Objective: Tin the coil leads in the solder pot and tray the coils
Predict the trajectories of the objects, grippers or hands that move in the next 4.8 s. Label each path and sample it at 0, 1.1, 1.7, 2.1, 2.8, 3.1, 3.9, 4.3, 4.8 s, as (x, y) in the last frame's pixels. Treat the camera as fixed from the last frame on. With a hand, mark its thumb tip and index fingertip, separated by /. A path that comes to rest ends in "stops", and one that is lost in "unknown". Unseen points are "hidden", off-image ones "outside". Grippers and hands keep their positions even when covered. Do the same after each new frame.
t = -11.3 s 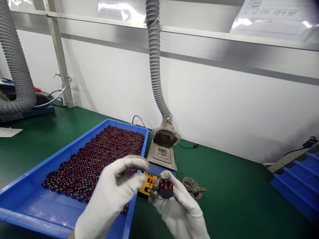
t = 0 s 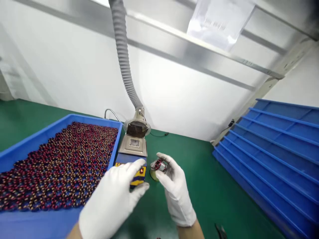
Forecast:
wire-wound toroidal coil: (159, 165) (136, 177) (132, 167) (132, 166) (132, 168) (134, 166) (133, 166) (133, 168) (130, 172)
left hand: (140, 182)/(142, 166) (139, 179)/(141, 170) (119, 168)/(130, 162) (129, 171)/(131, 169) (127, 170)/(132, 165) (125, 167)/(133, 165) (130, 168)/(132, 166) (129, 175)/(133, 158) (110, 157)/(112, 156)
right hand: (155, 171)/(158, 157) (144, 169)/(139, 171) (125, 174)/(129, 157) (131, 170)/(131, 161) (139, 164)/(132, 159) (127, 173)/(133, 159) (130, 168)/(133, 161) (140, 162)/(133, 158) (134, 168)/(130, 163)

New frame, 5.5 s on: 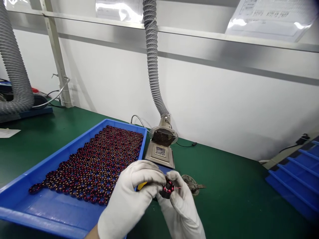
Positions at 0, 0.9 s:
left hand: (160, 186)/(167, 189) (155, 174)/(151, 171)
right hand: (170, 192)/(171, 180) (161, 192)/(166, 195)

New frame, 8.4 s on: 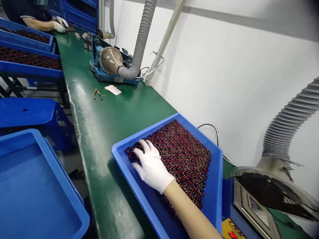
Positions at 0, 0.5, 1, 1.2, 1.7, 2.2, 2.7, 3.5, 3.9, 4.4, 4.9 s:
right hand: (134, 163)/(135, 152) outside outside unknown

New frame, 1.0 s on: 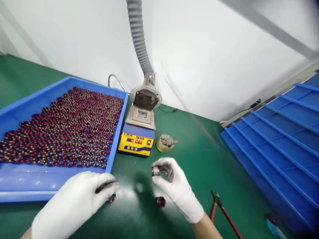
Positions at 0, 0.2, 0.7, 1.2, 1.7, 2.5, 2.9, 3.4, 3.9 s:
wire-wound toroidal coil: (157, 171) (159, 135) (147, 127) (146, 133) (143, 131) (135, 141) (139, 136) (137, 137) (131, 138)
left hand: (118, 184)/(116, 184) (151, 159)/(148, 125) (145, 134)/(144, 122) (139, 132)/(146, 127) (139, 136)/(145, 132) (132, 133)/(134, 140) (135, 138)/(142, 139) (132, 134)/(137, 137) (132, 119)/(135, 121)
right hand: (153, 176)/(156, 167) (161, 137)/(159, 124) (159, 127)/(153, 121) (178, 120)/(171, 124) (144, 136)/(141, 128) (143, 140)/(138, 134) (146, 138)/(143, 130) (145, 139)/(147, 134) (135, 146)/(133, 149)

